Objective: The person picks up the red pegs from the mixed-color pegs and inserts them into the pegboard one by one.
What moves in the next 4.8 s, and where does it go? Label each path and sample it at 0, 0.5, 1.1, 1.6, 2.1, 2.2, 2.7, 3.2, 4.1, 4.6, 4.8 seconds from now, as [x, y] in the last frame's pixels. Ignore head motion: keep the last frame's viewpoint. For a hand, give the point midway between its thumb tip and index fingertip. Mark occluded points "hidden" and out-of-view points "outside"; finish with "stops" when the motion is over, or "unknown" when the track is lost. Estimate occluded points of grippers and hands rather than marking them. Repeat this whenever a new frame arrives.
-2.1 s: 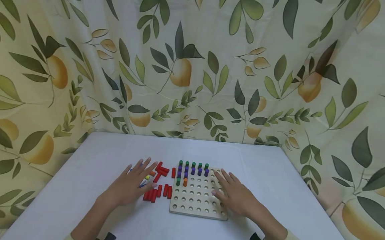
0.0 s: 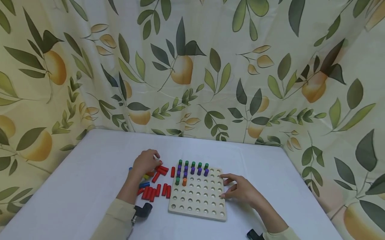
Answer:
red peg: [159, 163] [159, 162] [153, 153] [164, 149] [182, 150] [186, 151] [200, 154] [208, 158] [213, 165] stops
left hand: [167, 162] [166, 161] [163, 155] [173, 149] [191, 150] [194, 151] [209, 154] [216, 157] [222, 165] stops

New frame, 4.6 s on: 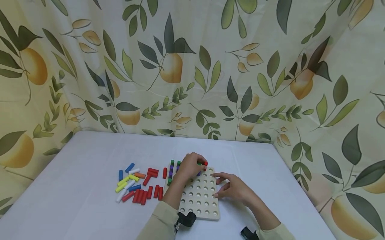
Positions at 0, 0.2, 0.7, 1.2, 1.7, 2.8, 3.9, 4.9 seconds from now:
left hand: [214, 165] [213, 166] [214, 167] [213, 167] [212, 162] [175, 160] [158, 168] [162, 170]

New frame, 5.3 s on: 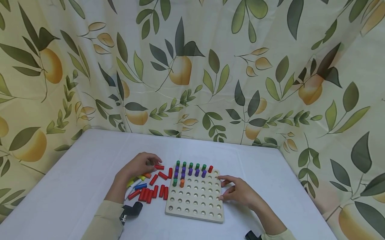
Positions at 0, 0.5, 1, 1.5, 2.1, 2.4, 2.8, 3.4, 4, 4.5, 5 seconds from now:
red peg: [159, 167] [156, 163] [158, 163] [160, 161] [166, 158] [171, 157] [184, 154] [198, 155] [208, 158] [213, 159] [216, 161]
left hand: [166, 166] [165, 165] [166, 165] [168, 162] [174, 160] [180, 159] [193, 157] [207, 157] [217, 159] [222, 161] [225, 163]

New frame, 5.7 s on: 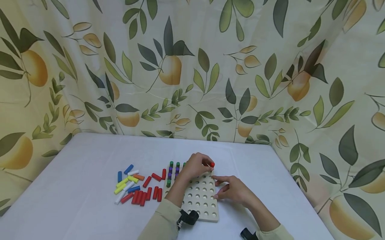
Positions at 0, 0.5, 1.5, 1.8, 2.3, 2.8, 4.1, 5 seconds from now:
left hand: [220, 167] [219, 168] [218, 169] [219, 168] [216, 163] [200, 159] [164, 168] [162, 172]

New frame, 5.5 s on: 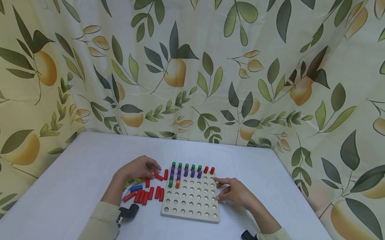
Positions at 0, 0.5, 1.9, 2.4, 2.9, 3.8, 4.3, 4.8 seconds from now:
red peg: [159, 177] [156, 172] [155, 169] [159, 161] [172, 159] [197, 163] [205, 166] [207, 167]
left hand: [165, 174] [163, 168] [164, 170] [168, 162] [181, 161] [205, 164] [213, 167] [216, 168]

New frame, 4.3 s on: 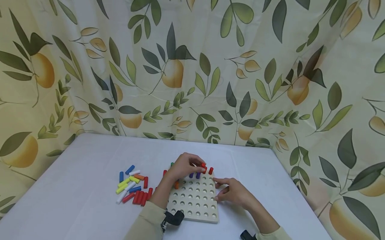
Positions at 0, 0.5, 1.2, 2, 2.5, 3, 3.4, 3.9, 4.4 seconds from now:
red peg: [203, 166] [205, 167] [207, 170] [206, 173] stops
left hand: [212, 167] [214, 168] [216, 171] [214, 174] [214, 175] [214, 175] [213, 173] [200, 164] [172, 161]

